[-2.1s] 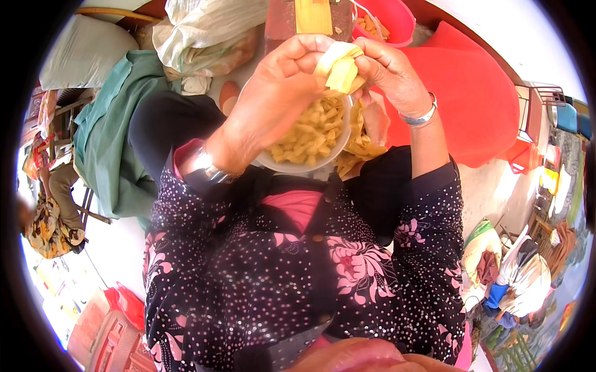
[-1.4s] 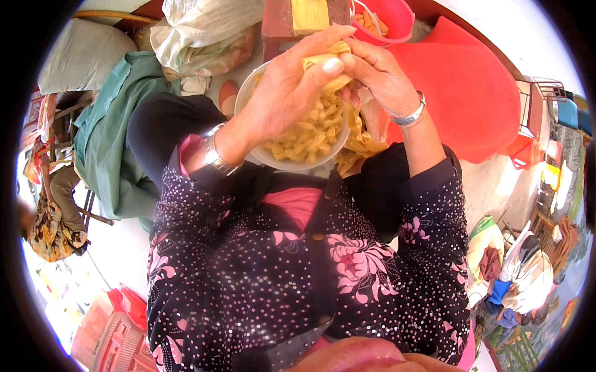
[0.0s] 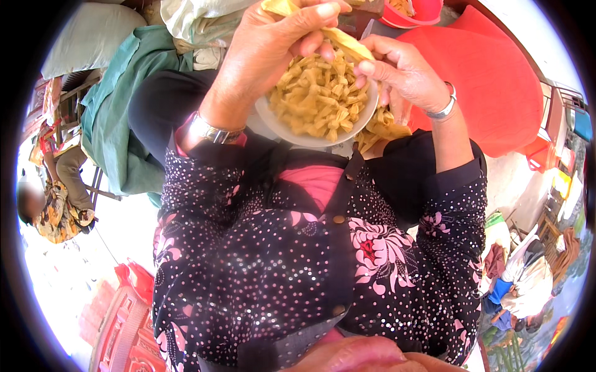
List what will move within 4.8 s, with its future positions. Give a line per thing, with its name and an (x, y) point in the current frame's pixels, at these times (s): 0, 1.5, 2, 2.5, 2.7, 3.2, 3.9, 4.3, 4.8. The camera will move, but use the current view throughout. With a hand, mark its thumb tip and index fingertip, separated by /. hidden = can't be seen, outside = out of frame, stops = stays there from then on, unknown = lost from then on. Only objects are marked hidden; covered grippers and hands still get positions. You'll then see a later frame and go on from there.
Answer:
long yellow tofu skin strip: (343, 41) outside (396, 38) (362, 77) (350, 63) (326, 39) (329, 68) (334, 65) (316, 61)
left hand: (321, 4)/(341, 10) outside outside (321, 84)/(331, 88) (310, 58)/(326, 65) (322, 63)/(321, 57) (324, 53)/(335, 43) (337, 69)/(345, 44) (334, 58)/(356, 57)
right hand: (360, 65)/(350, 61) outside outside (290, 132)/(290, 126) (281, 134)/(293, 128) (335, 47)/(332, 59) (342, 61)/(331, 60) (355, 57)/(338, 63) (345, 66)/(346, 50)

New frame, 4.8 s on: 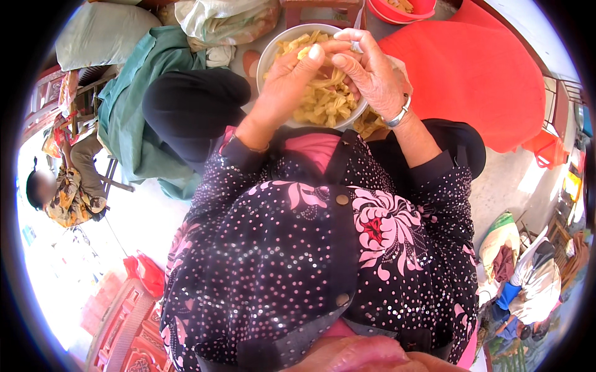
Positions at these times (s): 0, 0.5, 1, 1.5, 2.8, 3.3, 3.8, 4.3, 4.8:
long yellow tofu skin strip: (309, 53) (321, 63) (315, 66) outside (346, 63) (315, 58) (322, 84) (332, 83) (334, 87)
left hand: (322, 48)/(346, 49) (276, 33)/(319, 40) (309, 55)/(319, 58) outside (322, 68)/(324, 75) (311, 62)/(314, 52) (317, 70)/(325, 56) (338, 85)/(348, 66) (321, 60)/(352, 70)
right hand: (335, 56)/(338, 43) (355, 74)/(363, 77) (331, 78)/(333, 86) outside (343, 63)/(334, 61) (326, 44)/(315, 42) (335, 70)/(331, 72) (346, 76)/(332, 74) (361, 71)/(344, 75)

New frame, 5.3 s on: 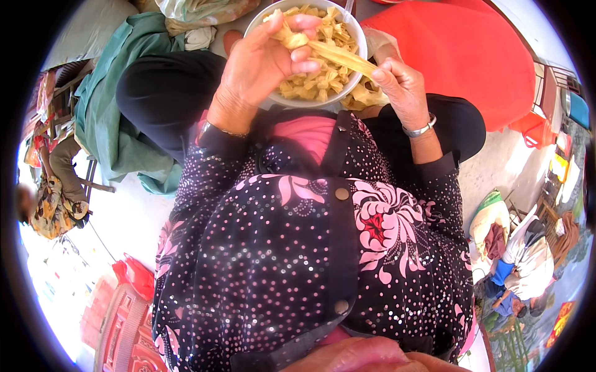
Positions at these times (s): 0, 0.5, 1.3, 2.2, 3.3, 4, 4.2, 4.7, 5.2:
long yellow tofu skin strip: (337, 55) (318, 61) outside (370, 10) (327, 30) (374, 82) (377, 80) (373, 63) (335, 35)
left hand: (272, 12)/(316, 24) (310, 33)/(317, 44) unknown
right hand: (370, 72)/(375, 82) (333, 83)/(332, 69) unknown

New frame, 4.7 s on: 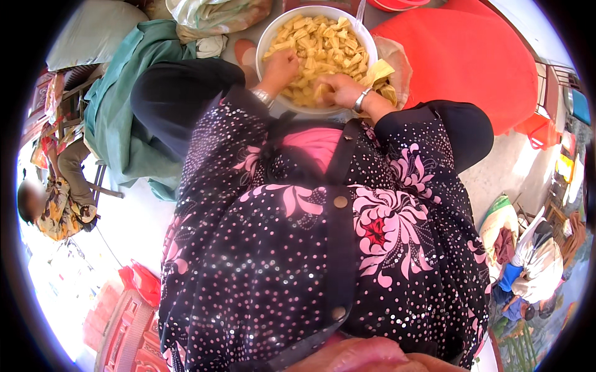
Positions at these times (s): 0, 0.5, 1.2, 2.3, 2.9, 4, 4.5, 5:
long yellow tofu skin strip: (374, 74) (337, 48) (365, 82) (391, 32) outside (356, 8) (362, 12) outside
left hand: (300, 60)/(297, 63) (296, 46)/(294, 51) (356, 65)/(360, 77) (395, 11)/(397, 4) outside outside outside outside
right hand: (319, 100)/(315, 90) (333, 57)/(326, 69) (311, 112)/(310, 106) (387, 1)/(370, 24) outside outside outside outside/(397, 14)

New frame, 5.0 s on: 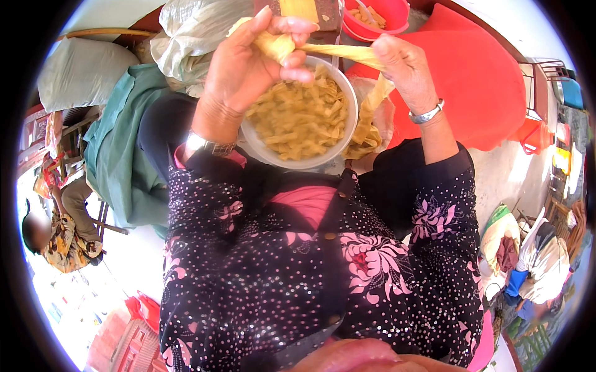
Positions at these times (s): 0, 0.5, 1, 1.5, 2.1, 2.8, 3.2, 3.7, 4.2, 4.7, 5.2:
long yellow tofu skin strip: (335, 51) (309, 63) (310, 61) (298, 30) outside (352, 83) (319, 75) (355, 92) (355, 91) (333, 57) (313, 51)
left hand: (259, 9)/(312, 26) (309, 41)/(315, 41) (308, 43)/(308, 51) (257, 15)/(264, 18) outside (316, 65)/(329, 84) (324, 61)/(332, 62) (314, 26)/(319, 21) (314, 19)/(314, 10) (332, 45)/(341, 6) (310, 14)/(334, 18)
right hand: (376, 44)/(368, 58) (316, 72)/(312, 72) (310, 72)/(315, 76) (332, 42)/(345, 54) outside (270, 114)/(277, 106) (327, 55)/(320, 59) (343, 11)/(323, 35) (319, 25)/(317, 32) (346, 30)/(327, 38) (338, 30)/(321, 29)

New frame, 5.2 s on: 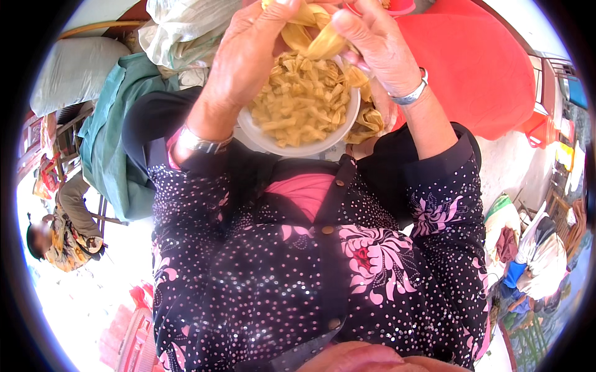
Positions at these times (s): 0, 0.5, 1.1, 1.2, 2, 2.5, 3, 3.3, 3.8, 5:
long yellow tofu skin strip: (312, 33) (314, 60) (295, 41) (295, 46) (288, 36) (366, 2) (357, 29) (292, 19) (344, 78) (317, 54)
left hand: outside (288, 2)/(344, 43) outside/(285, 23) outside/(295, 25) (251, 12)/(252, 17) outside outside/(265, 4) (307, 79)/(304, 85) (316, 77)/(323, 86) (311, 37)/(327, 25)
right hand: (341, 9)/(321, 8) (372, 17)/(339, 39) (336, 59)/(334, 63) (321, 62)/(313, 67) (309, 47)/(322, 67) outside outside/(352, 0) (316, 31)/(314, 54) (285, 124)/(289, 120) (337, 41)/(323, 51)

